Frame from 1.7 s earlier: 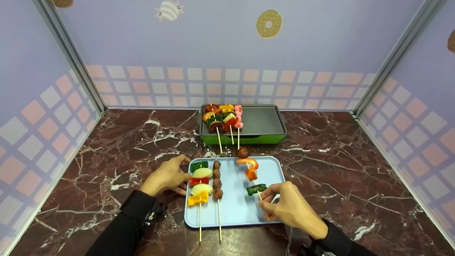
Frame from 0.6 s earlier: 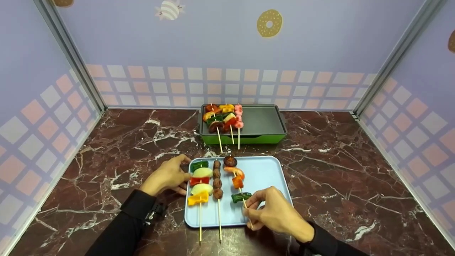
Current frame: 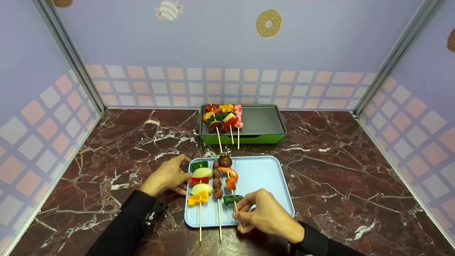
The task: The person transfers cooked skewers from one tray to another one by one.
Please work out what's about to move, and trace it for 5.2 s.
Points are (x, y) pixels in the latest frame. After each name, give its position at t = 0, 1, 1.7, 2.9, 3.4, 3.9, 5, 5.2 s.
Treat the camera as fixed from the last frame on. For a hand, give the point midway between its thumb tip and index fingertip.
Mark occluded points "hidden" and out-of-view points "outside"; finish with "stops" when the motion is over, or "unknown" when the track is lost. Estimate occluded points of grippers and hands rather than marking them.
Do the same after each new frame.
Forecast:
left hand: (191, 167) (191, 167) (191, 167) (191, 167) (190, 167) (190, 166) (197, 146) (204, 142)
right hand: (232, 212) (236, 208) (258, 178) (276, 169) stops

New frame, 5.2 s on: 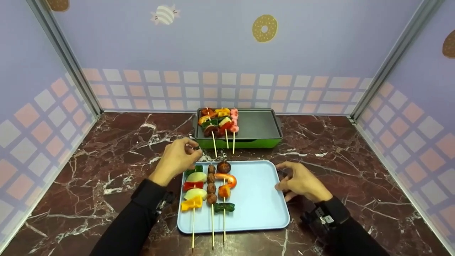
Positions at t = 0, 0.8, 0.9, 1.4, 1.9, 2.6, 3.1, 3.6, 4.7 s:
octopus, shrimp and green pepper skewer: (210, 127) (210, 125) (210, 125) (210, 125) (210, 124) (212, 123) (219, 126) (232, 141) (245, 181)
left hand: (198, 146) (214, 142) (214, 142) (214, 143) (212, 142) (214, 145) (219, 152) (230, 170) (240, 212)

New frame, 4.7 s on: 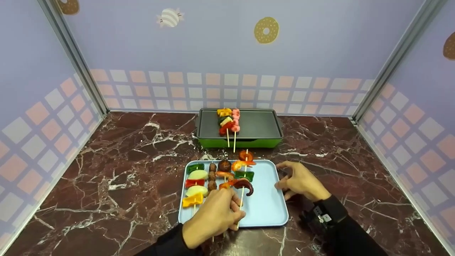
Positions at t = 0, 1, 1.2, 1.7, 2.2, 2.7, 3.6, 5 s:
left hand: (240, 208) (248, 219) (248, 216) (250, 204) (247, 182) (235, 152) (229, 133) (228, 136)

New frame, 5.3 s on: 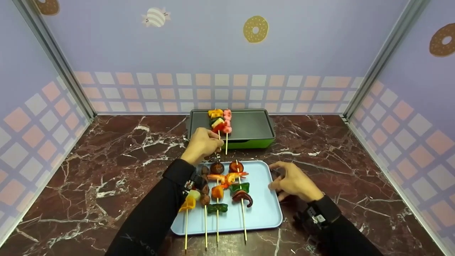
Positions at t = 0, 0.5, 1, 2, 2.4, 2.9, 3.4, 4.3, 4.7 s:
yellow pepper, zucchini and red pepper skewer: (218, 123) (217, 122) (220, 121) (231, 128) (233, 132) (235, 140) (238, 151) (246, 166) (249, 172)
left hand: (219, 137) (218, 138) (220, 138) (230, 150) (233, 156) (234, 165) (238, 176) (246, 194) (250, 201)

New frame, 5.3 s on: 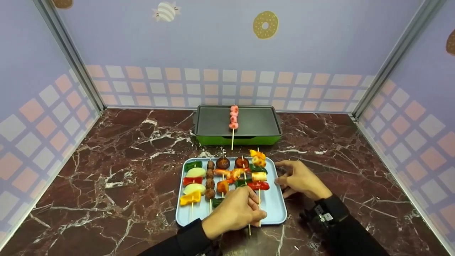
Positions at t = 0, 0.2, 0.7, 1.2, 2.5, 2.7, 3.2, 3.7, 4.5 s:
left hand: (260, 206) (262, 209) (266, 211) (267, 212) (259, 192) (254, 181) (245, 162) (234, 144) (231, 135)

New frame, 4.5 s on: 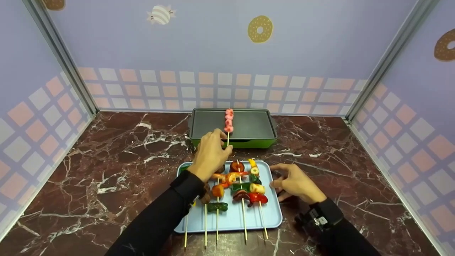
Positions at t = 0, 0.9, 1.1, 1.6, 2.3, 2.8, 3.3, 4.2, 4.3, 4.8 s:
pink meat skewer: (229, 124) (229, 125) (229, 125) (232, 127) (237, 130) (241, 133) (245, 138) (257, 154) (259, 156) (264, 169)
left hand: (226, 139) (227, 137) (227, 136) (231, 140) (237, 146) (241, 151) (246, 157) (258, 176) (259, 178) (265, 193)

